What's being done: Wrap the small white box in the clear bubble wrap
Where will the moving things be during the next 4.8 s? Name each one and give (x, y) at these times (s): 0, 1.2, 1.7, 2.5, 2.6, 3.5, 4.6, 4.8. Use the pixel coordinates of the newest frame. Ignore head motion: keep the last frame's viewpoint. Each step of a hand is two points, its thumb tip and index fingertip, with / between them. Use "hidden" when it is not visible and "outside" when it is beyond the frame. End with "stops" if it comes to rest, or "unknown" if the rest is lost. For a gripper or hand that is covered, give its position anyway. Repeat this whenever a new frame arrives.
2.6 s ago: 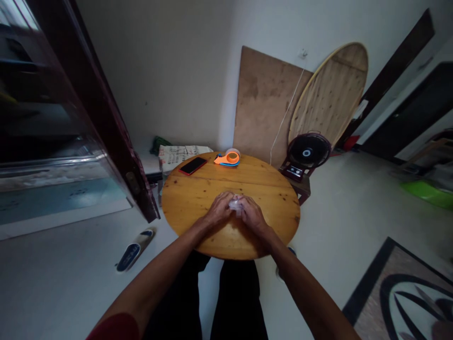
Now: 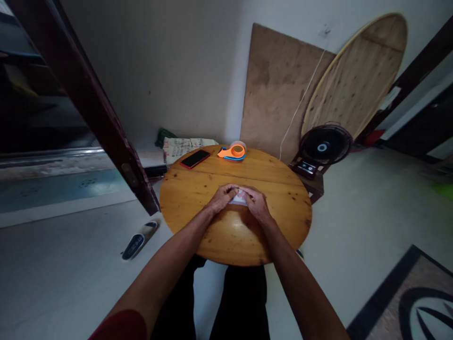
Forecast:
right hand: (244, 193)/(237, 189) (242, 193)/(241, 186) (245, 191)/(246, 182) (243, 183)/(243, 182) (242, 180)/(243, 181) (247, 180)/(247, 177) (243, 188)/(240, 190) (241, 189)/(239, 189)

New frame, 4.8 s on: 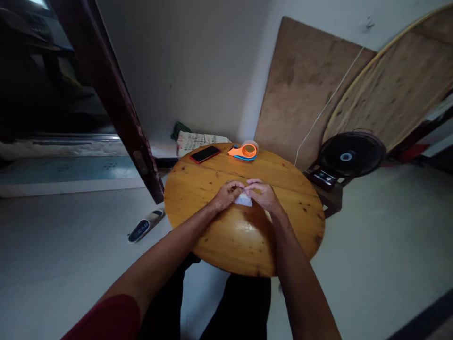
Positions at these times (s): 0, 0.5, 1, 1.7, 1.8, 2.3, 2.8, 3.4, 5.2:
right hand: (246, 191)/(244, 191) (251, 186)/(249, 188) (247, 188)/(248, 181) (251, 188)/(251, 179) (252, 187)/(252, 179) (250, 190)/(249, 180) (250, 190)/(248, 181) (249, 192)/(248, 181) (254, 191)/(255, 192)

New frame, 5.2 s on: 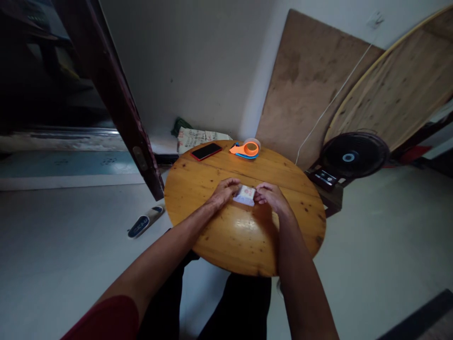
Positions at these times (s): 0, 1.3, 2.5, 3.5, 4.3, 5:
small white box: (246, 195) (246, 194) (241, 205) (240, 207) (237, 200) (238, 200)
right hand: (256, 190)/(256, 191) (250, 187)/(249, 191) (270, 175)/(266, 180) (243, 190)/(248, 197) (257, 183)/(258, 187) (260, 184)/(261, 188)

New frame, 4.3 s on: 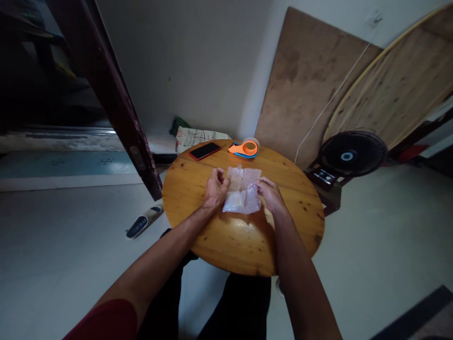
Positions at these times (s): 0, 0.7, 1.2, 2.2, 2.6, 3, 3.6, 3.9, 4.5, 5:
left hand: (229, 178)/(226, 175) (236, 185)/(233, 188) (225, 179)/(225, 181) (231, 189)/(236, 186) (231, 191)/(236, 192) (231, 189)/(238, 188) (231, 192)/(236, 191) (233, 190)/(237, 188) (233, 194)/(240, 192) (238, 196)/(241, 195)
right hand: (256, 182)/(257, 186) (259, 183)/(260, 187) (269, 187)/(265, 189) (261, 189)/(254, 183) (261, 189)/(258, 179) (259, 189)/(251, 189) (251, 193)/(246, 189) (251, 194)/(244, 192) (247, 199)/(243, 200) (248, 200)/(244, 201)

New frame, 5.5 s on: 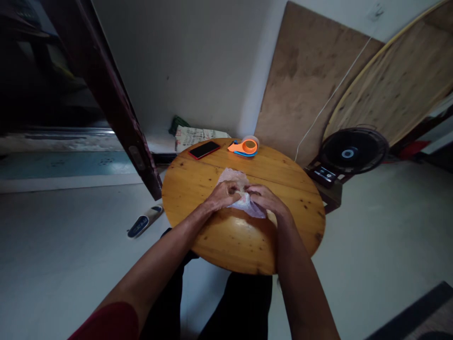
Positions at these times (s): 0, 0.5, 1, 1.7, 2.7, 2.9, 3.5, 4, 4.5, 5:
small white box: (241, 199) (240, 199) (240, 199) (239, 199) (239, 199) (239, 199) (240, 198) (286, 199) stops
clear bubble wrap sheet: (241, 194) (240, 194) (240, 193) (239, 193) (239, 198) (239, 206) stops
left hand: (239, 196)/(240, 194) (235, 192)/(237, 192) (234, 189)/(234, 193) (232, 184)/(223, 195) (237, 211)/(235, 190) (242, 229)/(232, 193) (242, 232)/(233, 193) (243, 233)/(234, 195) stops
right hand: (249, 198)/(244, 199) (248, 198)/(244, 198) (248, 196)/(244, 196) (249, 192)/(245, 195) (260, 189)/(257, 183) (263, 188)/(261, 182) (244, 206)/(242, 196) (290, 203)/(294, 194) (244, 198)/(244, 191) (249, 198)/(251, 188)

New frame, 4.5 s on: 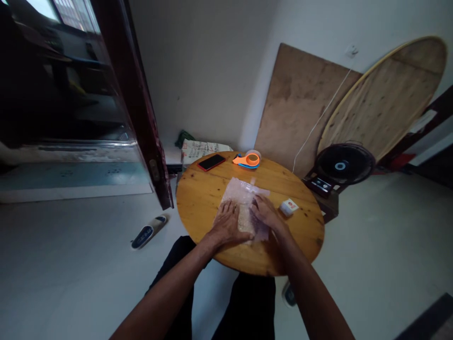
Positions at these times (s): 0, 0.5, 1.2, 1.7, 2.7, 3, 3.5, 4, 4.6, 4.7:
left hand: (252, 238)/(239, 205) (252, 238)/(239, 206) (244, 206)/(239, 194) (241, 207)/(237, 195) (243, 193)/(240, 186) (242, 193)/(239, 184) (240, 191)/(237, 183) (237, 190)/(236, 185) (239, 202)/(239, 191) (248, 223)/(248, 206)
right hand: (250, 206)/(250, 200) (255, 206)/(256, 197) (256, 203)/(257, 194) (260, 201)/(260, 194) stops

